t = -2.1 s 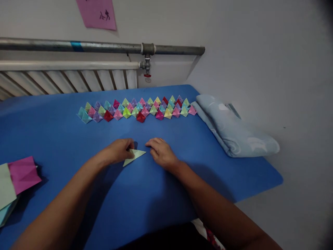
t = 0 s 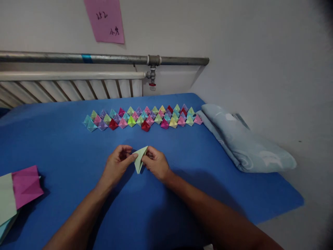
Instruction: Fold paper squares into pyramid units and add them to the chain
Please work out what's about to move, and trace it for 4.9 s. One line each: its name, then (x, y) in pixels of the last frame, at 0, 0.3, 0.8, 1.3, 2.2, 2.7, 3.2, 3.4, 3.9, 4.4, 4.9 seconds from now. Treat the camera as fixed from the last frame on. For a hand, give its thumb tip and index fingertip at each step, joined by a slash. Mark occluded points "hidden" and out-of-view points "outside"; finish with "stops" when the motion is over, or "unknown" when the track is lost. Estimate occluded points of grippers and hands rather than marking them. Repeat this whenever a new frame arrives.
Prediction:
light green folded paper: (139, 158) (141, 153) (139, 155) (140, 155) (137, 156) (140, 158) (139, 163) (138, 165) (135, 165) (134, 161) (134, 162)
left hand: (136, 153)/(132, 149) (139, 159)/(139, 155) (137, 159)/(137, 157) (138, 159)/(138, 157) (132, 152)/(135, 153) (139, 155)/(136, 151) (138, 155)/(138, 159) (138, 155)/(137, 159) (135, 154)/(133, 160) (130, 152)/(130, 158) (131, 151)/(129, 160)
right hand: (141, 157)/(140, 154) (142, 155)/(140, 155) (140, 155)/(137, 156) (142, 155)/(141, 158) (144, 160)/(139, 154) (141, 150)/(140, 153) (138, 155)/(142, 158) (137, 156)/(141, 160) (136, 158)/(141, 166) (132, 168)/(138, 171) (135, 168)/(138, 172)

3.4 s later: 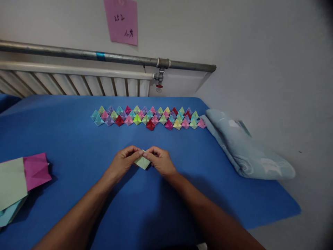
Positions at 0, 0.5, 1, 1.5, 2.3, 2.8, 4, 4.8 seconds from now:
light green folded paper: (143, 160) (141, 160) (140, 157) (139, 158) (143, 159) (142, 161) (142, 171) (141, 168)
left hand: (145, 151)/(143, 155) (141, 149)/(139, 155) (137, 147)/(135, 153) (138, 147)/(135, 155) (146, 153)/(140, 159) (143, 153)/(139, 159) (140, 161)/(143, 164) (137, 175)/(141, 166)
right hand: (143, 152)/(147, 157) (142, 154)/(145, 162) (137, 163)/(142, 167) (139, 163)/(143, 167) (140, 158)/(143, 163) (140, 160)/(143, 164) (144, 172)/(140, 172) (149, 171)/(141, 171)

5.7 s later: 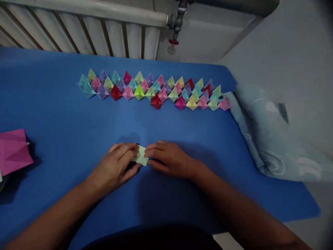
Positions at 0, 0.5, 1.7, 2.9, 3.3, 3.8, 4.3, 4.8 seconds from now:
left hand: (138, 161)/(140, 155) (137, 159)/(140, 155) (135, 158)/(149, 143) (138, 152)/(141, 152) (139, 149)/(140, 153) (137, 149)/(136, 153) (137, 149)/(136, 149) (127, 163)/(143, 157)
right hand: (149, 161)/(144, 159) (149, 158)/(145, 157) (151, 155)/(148, 158) (149, 150)/(148, 152) (148, 149)/(148, 151) (147, 148)/(149, 150) (147, 147)/(149, 150) (147, 147)/(153, 149)

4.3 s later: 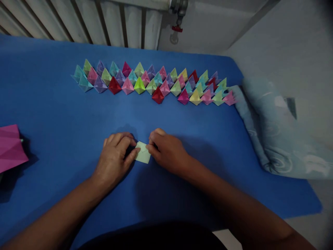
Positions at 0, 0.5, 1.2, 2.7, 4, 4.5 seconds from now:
light green folded paper: (143, 152) (143, 153) (141, 155) (145, 145) (148, 150) (148, 148)
left hand: (137, 146)/(137, 146) (127, 161)/(144, 154) (139, 153)/(145, 146) (146, 153)/(143, 147) (141, 157)/(145, 155) (142, 153)/(143, 152)
right hand: (148, 144)/(150, 147) (149, 144)/(154, 146) (156, 146)/(157, 142) (148, 148)/(152, 153) (155, 157)/(154, 156) (155, 153)/(154, 154)

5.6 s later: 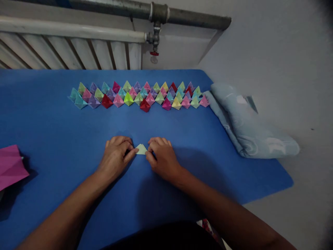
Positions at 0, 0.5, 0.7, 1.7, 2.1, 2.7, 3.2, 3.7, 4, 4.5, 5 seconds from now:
light green folded paper: (141, 149) (141, 150) (141, 150) (143, 150) (143, 150) (130, 138) stops
left hand: (137, 148)/(133, 152) (137, 148)/(131, 151) (136, 148)/(131, 150) (140, 153)/(141, 153) (141, 152)/(142, 152) (129, 139)/(133, 137) (129, 141)/(133, 138) (130, 141)/(130, 136) (128, 139)/(128, 136) (127, 139)/(126, 135) (131, 144)/(127, 132)
right hand: (148, 150)/(148, 154) (148, 150)/(148, 152) (148, 151)/(145, 152) (150, 148)/(148, 148) (147, 129)/(145, 129) (139, 135)/(141, 136) (132, 142)/(131, 138) (135, 140)/(129, 138) (134, 139)/(127, 138) (135, 141)/(129, 139) (133, 140)/(135, 143)

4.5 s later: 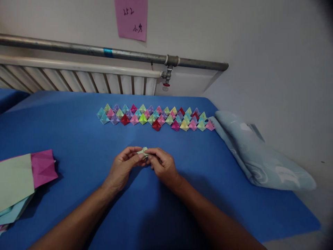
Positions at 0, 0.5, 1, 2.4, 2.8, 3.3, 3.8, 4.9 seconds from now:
light green folded paper: (144, 153) (145, 153) (146, 157) (145, 163) (147, 167) stops
left hand: (144, 153)/(142, 150) (147, 159)/(142, 148) (147, 160)/(143, 168) (146, 159)/(142, 164) (143, 164)/(147, 165) (144, 172)/(149, 169) (147, 171)/(148, 169) (148, 167)/(149, 167)
right hand: (149, 156)/(144, 154) (147, 155)/(148, 158) (146, 158)/(147, 159) (146, 159)/(146, 155) (149, 164)/(148, 161) (155, 172)/(150, 171) (152, 170)/(150, 173) (151, 171)/(149, 168)

